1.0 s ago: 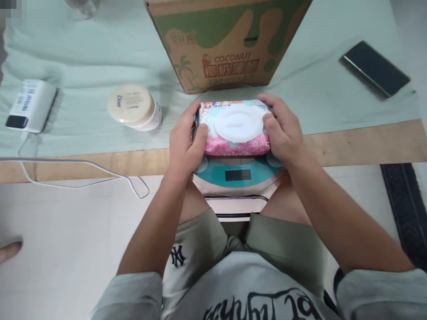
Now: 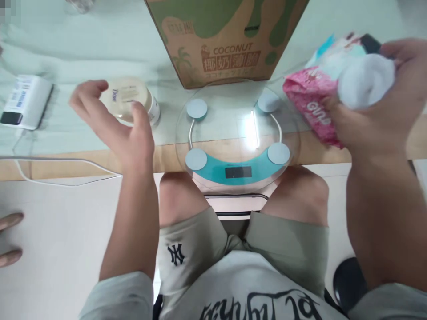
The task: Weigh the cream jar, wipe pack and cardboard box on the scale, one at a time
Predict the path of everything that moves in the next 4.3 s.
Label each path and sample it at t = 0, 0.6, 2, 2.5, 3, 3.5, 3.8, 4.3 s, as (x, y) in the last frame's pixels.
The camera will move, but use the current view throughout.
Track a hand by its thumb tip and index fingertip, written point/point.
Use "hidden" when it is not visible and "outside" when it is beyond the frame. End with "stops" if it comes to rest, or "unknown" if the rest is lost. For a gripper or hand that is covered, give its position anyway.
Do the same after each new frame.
pink wet wipe pack with white lid: (337, 89) (333, 103) (333, 103) (333, 103) (328, 103) (326, 66) (232, 120) (241, 122)
Dove cream jar: (131, 101) (187, 102) (204, 106) (134, 107) (129, 105) stops
left hand: (141, 105)/(116, 89) (208, 146)/(143, 60) (223, 126)/(184, 72) (153, 107)/(105, 85) (205, 128)/(215, 116) (204, 122)/(205, 105) (197, 115)/(192, 94) (205, 118)/(199, 93)
right hand: (319, 103)/(367, 52) (253, 140)/(250, 130) (257, 133)/(248, 117) (255, 134)/(247, 119) (311, 104)/(355, 63) (314, 101)/(361, 14) (237, 133)/(231, 87) (285, 115)/(287, 81)

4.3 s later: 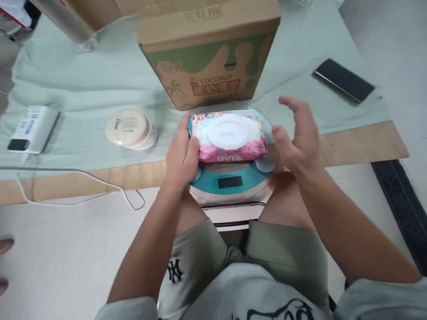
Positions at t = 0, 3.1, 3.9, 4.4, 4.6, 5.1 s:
pink wet wipe pack with white lid: (228, 136) (317, 110) stops
brown and green cardboard box: (210, 52) (232, 102) (214, 15) (213, 33) (213, 48) (213, 48)
left hand: (194, 136)/(189, 113) (162, 135)/(166, 132) (142, 36)/(163, 43) (165, 62)/(173, 66) (179, 105)/(177, 107) (179, 123)/(181, 128)
right hand: (262, 129)/(262, 101) (292, 127)/(272, 135) (325, 5)/outside (264, 43)/(263, 31) (259, 96)/(265, 71) (258, 125)/(257, 112)

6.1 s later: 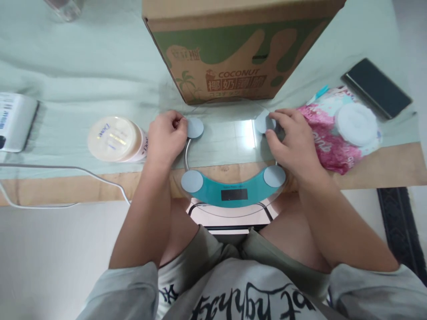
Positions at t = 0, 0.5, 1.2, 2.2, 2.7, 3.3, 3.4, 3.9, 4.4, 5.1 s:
pink wet wipe pack with white lid: (337, 129) (337, 129) (315, 109) (244, 146) (298, 115) (336, 119) stops
Dove cream jar: (117, 139) (117, 139) (117, 139) (117, 139) (117, 139) (124, 133) (122, 117) (239, 133) (230, 131) (136, 102)
left hand: (183, 120)/(185, 126) (196, 120)/(195, 128) (194, 102)/(191, 115) (205, 113)/(206, 105) (112, 119)/(100, 100) (149, 152)/(110, 103) (159, 143)/(103, 86) (261, 161)/(249, 95) (208, 125)/(209, 118) (160, 104)/(102, 77)
right hand: (268, 131)/(266, 114) (341, 119)/(365, 83) (295, 149)/(354, 79) (270, 149)/(265, 113) (294, 145)/(345, 87) (257, 148)/(270, 114) (253, 148)/(264, 118) (255, 147)/(264, 119) (249, 153)/(246, 129) (249, 152)/(246, 132)

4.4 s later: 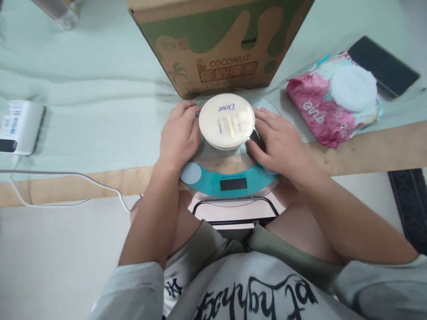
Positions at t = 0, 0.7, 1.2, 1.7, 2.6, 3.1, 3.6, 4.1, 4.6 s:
pink wet wipe pack with white lid: (333, 100) (333, 100) (325, 96) (288, 81) (236, 133) (249, 114) (343, 100) stops
Dove cream jar: (226, 123) (130, 97) (123, 103) (123, 103) (123, 103) (123, 103) (126, 103) (215, 124) (234, 134)
left hand: (202, 116)/(204, 111) (154, 97)/(97, 75) (187, 107)/(196, 103) (183, 95)/(195, 101) (226, 133)/(230, 109) (131, 113)/(132, 84) (150, 103)/(104, 87) (232, 155)/(198, 86) (171, 102)/(165, 129)
right hand: (246, 143)/(242, 120) (246, 142)/(242, 122) (313, 104)/(354, 70) (297, 126)/(331, 65) (247, 140)/(243, 107) (257, 132)/(274, 82) (292, 121)/(322, 77) (256, 135)/(256, 112) (263, 131)/(258, 114)

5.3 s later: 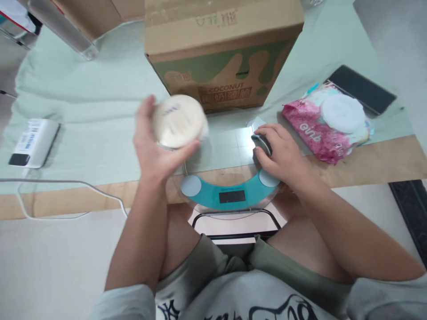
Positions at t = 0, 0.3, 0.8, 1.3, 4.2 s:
pink wet wipe pack with white lid: (326, 122) (326, 122) (321, 118) (228, 147) (321, 107)
Dove cream jar: (179, 123) (132, 124) stops
brown and green cardboard box: (222, 53) (222, 53) (222, 53) (222, 53) (218, 41)
left hand: (198, 149)/(155, 101) (152, 122)/(106, 115) (208, 142)/(209, 131) (173, 122)/(194, 126) (65, 77)/(113, 55)
right hand: (257, 148)/(253, 135) (262, 146)/(257, 132) (301, 121)/(341, 92) (234, 158)/(224, 125) unknown

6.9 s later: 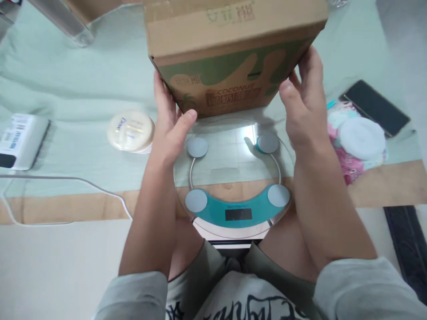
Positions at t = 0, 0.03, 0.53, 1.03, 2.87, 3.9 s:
pink wet wipe pack with white lid: (354, 140) (354, 140) (338, 138) (299, 148) (328, 132) (333, 136)
Dove cream jar: (131, 132) (131, 132) (131, 132) (131, 132) (138, 127) (242, 161)
brown and green cardboard box: (234, 55) (233, 56) (231, 74) stops
left hand: (187, 123)/(163, 71) (182, 121)/(159, 73) (227, 140)/(202, 150) (204, 122)/(181, 139) (160, 135)/(124, 113) (226, 156)/(217, 122)
right hand: (280, 85)/(298, 45) (283, 87)/(303, 47) (323, 152)/(360, 111) (281, 184)/(302, 142) (305, 128)/(355, 93) (261, 153)/(250, 146)

